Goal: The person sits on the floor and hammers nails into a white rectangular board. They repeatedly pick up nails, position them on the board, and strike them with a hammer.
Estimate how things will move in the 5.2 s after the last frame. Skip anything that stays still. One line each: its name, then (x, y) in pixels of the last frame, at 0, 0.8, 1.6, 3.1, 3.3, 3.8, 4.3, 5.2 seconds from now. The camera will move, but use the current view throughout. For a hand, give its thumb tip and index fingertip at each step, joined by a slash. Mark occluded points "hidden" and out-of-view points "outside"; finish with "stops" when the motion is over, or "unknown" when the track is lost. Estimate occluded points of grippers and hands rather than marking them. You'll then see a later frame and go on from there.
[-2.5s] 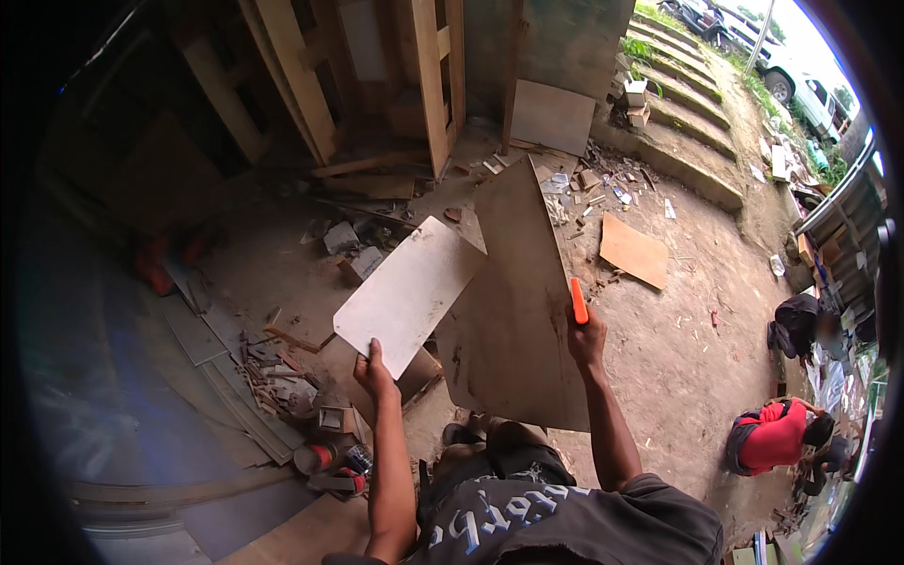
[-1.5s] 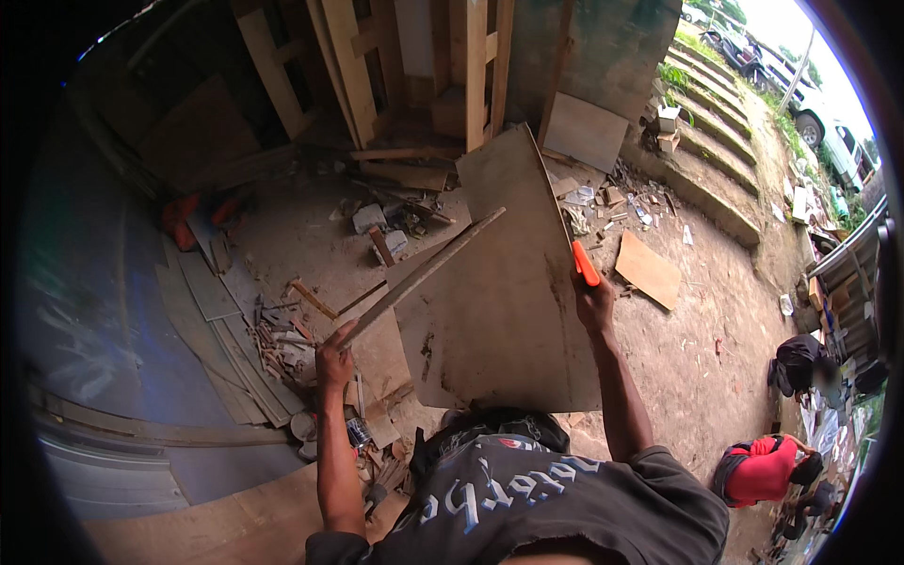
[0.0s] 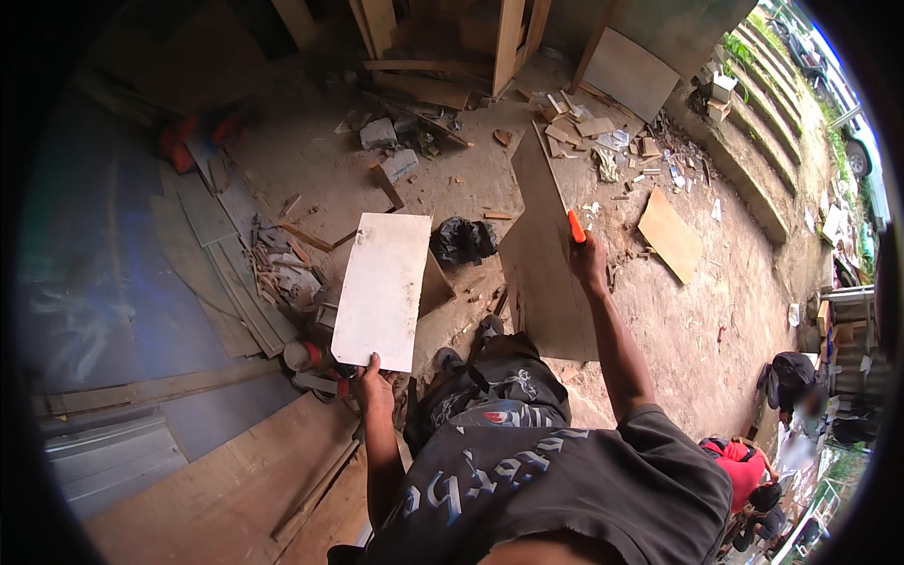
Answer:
small white rectangular board: (383, 291) (413, 281) (405, 260) (251, 294) (256, 303) (372, 302) (407, 273) (412, 268)
hand saw with orange handle and blue blade: (572, 219) (521, 212) (471, 258) (459, 259) (456, 276) (510, 284) (532, 258) (490, 325)
left hand: (375, 356)/(365, 346) (373, 349)/(373, 340) (351, 332)/(360, 318) (301, 359)/(312, 350) (325, 363)/(330, 353) (352, 366)/(372, 362) (364, 305)/(366, 304) (350, 315)/(346, 305)
right hand: (571, 235)/(579, 241) (521, 212)/(522, 219) (467, 243)/(466, 241) (463, 266)/(478, 266) (464, 275)/(478, 280) (508, 299)/(517, 297) (522, 285)/(531, 284) (444, 245)/(448, 237)

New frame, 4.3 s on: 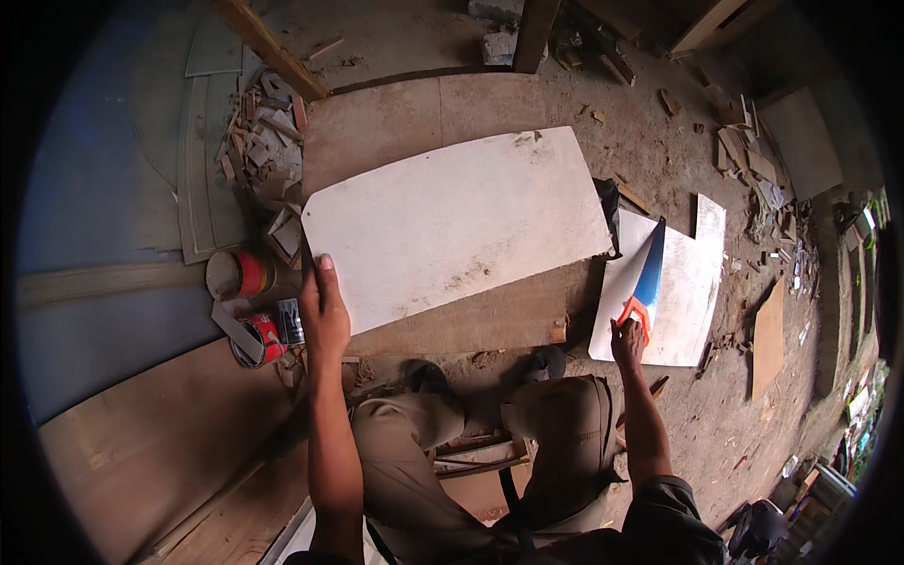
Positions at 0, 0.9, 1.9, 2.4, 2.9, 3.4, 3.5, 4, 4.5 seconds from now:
small white rectangular board: (459, 223) (482, 220) (428, 287) (601, 208) (629, 230) (672, 228) (677, 226) (761, 289) (783, 327)
hand saw with orange handle and blue blade: (644, 290) (632, 485) stops
wooden chair with plywood seat: (424, 134) (424, 134) (424, 134) (392, 192) (411, 175) (361, 134) (357, 127) (352, 131) (407, 131)
left hand: (323, 258)/(335, 254) (274, 275)/(283, 240) (377, 299)/(383, 278) (317, 316)/(341, 301) (388, 292)/(376, 257) (275, 220)/(274, 196) (257, 208)/(260, 187) (217, 169)/(234, 148) (283, 155)/(289, 153)
right hand: (612, 322)/(625, 327) (597, 206)/(602, 191) (543, 334)/(537, 317) (628, 299)/(618, 279) (641, 277)/(634, 263) (670, 271)/(666, 263) (679, 271)/(666, 258) (712, 324)/(714, 299) (756, 348)/(747, 325)

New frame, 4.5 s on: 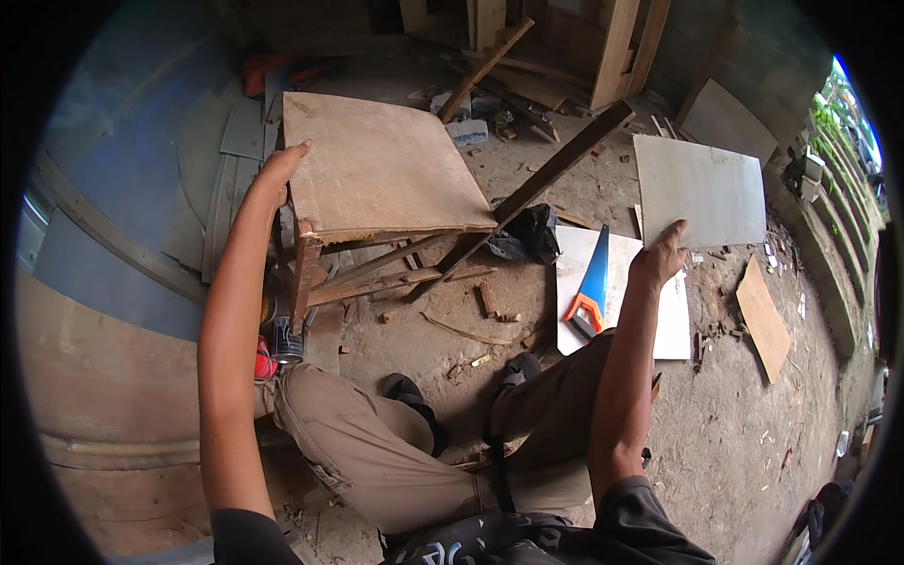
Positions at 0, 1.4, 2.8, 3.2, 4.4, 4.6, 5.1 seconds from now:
small white rectangular board: (699, 192) (656, 80) (706, 230) (639, 334) (441, 341) (450, 340) (460, 340)
wooden chair with plywood seat: (384, 167) (385, 165) (473, 169) (474, 183) (417, 219) stops
left hand: (313, 139)/(313, 154) (300, 160)/(277, 155) (410, 122)/(403, 128) (396, 130)/(383, 137) (388, 335)/(385, 355) (401, 341)/(398, 357) (401, 352)/(392, 367)
right hand: (685, 221)/(675, 220) (654, 129)/(650, 116) (701, 264)/(696, 263) (624, 364)/(625, 359) (438, 370)/(440, 371) (447, 369)/(448, 368) (461, 363)/(465, 362)

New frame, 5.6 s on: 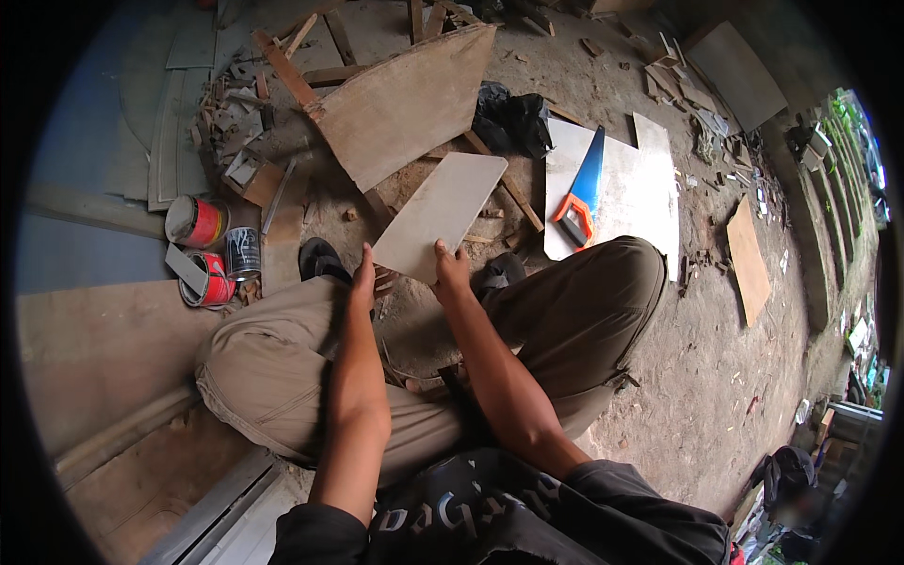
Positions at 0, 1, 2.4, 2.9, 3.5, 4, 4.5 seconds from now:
small white rectangular board: (439, 216) (529, 102) (549, 107) (549, 109) (418, 198) (400, 208) (389, 224)
wooden chair with plywood seat: (405, 107) (344, 87) (347, 90) (347, 81) (312, 84) (335, 78) (335, 78)
left hand: (359, 243)/(376, 257) (344, 249)/(352, 268) (331, 257)/(342, 276) (333, 229)/(322, 237) (341, 223)/(334, 226) (343, 243)/(341, 239) (344, 268)/(319, 278)
right hand: (435, 240)/(439, 241) (568, 132)/(570, 133) (570, 132)/(566, 140) (570, 140)/(568, 144) (469, 197)/(477, 185) (484, 183)/(493, 187) (463, 225)/(482, 229)

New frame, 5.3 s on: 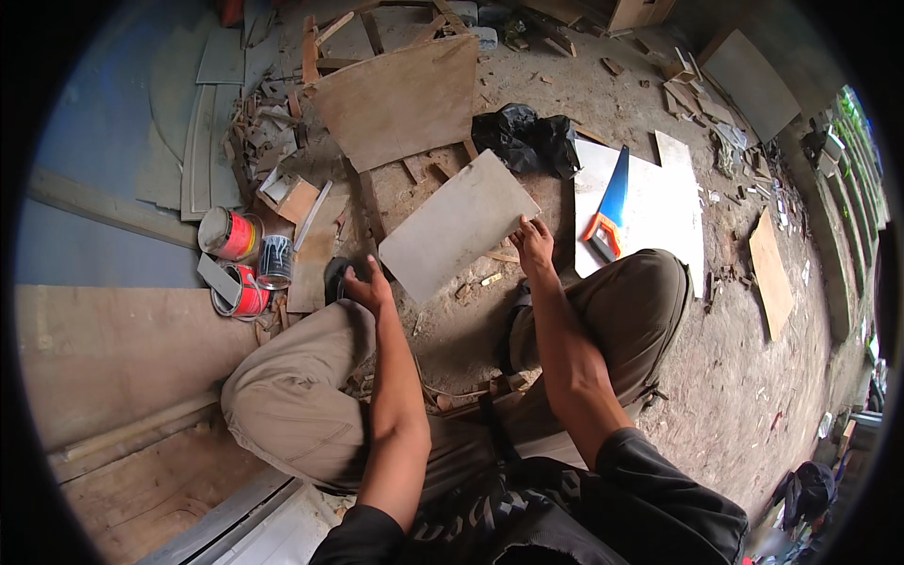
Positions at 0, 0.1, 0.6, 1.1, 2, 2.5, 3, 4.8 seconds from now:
small white rectangular board: (458, 226) (472, 248) (463, 248) (449, 276) (435, 293) (430, 304) (414, 290) (432, 262)
left hand: (373, 256)/(352, 264) (390, 241)/(366, 244) (389, 219)/(407, 216) (398, 215)/(417, 214) (412, 203)/(435, 228) (404, 221)/(427, 226) (369, 229)/(393, 236) (340, 237)/(366, 230)
right hand: (522, 217)/(522, 216) (526, 218)/(523, 217) (490, 187)/(495, 168) (453, 200)/(446, 198) (464, 189)/(453, 194) (429, 208)/(430, 214) (441, 200)/(444, 176) (524, 188)/(541, 168)

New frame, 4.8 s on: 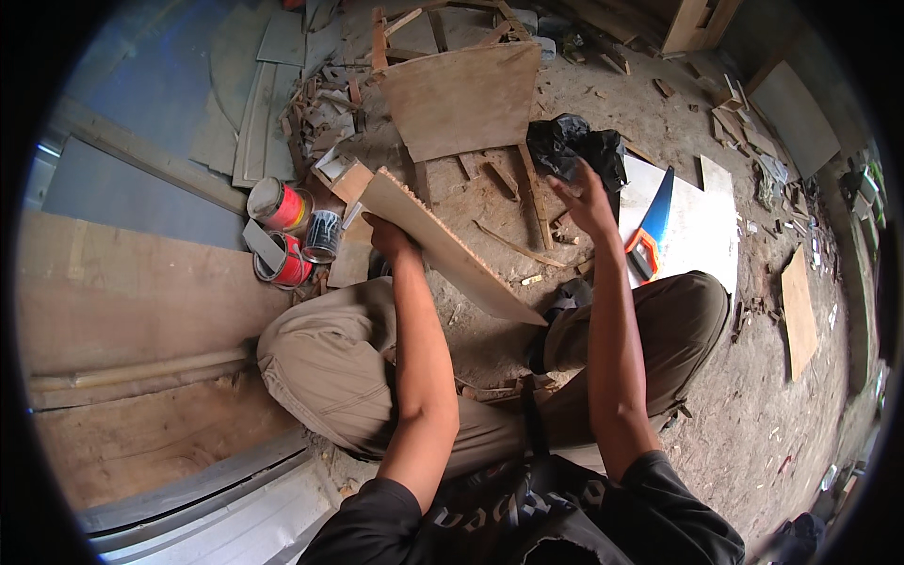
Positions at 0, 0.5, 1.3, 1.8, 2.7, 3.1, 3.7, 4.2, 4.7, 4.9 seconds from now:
small white rectangular board: (449, 247) (459, 228) (460, 222) (500, 251) (471, 245) (466, 243) (458, 218) (464, 234) stops
left hand: (357, 215)/(384, 210) (374, 202)/(388, 212) (385, 261)/(395, 246) (428, 282)/(416, 282) (404, 255)/(397, 254) (404, 248)/(397, 250) (396, 232)/(388, 227) (406, 250)/(396, 249) stops
right hand: (549, 178)/(567, 161) (479, 198)/(483, 193) (552, 222)/(560, 233) (550, 265)/(558, 267) (542, 226)/(546, 225) (531, 217)/(535, 210) (533, 195)/(534, 193) (532, 221)/(537, 220) (533, 231)/(537, 230) (531, 234)/(541, 234)

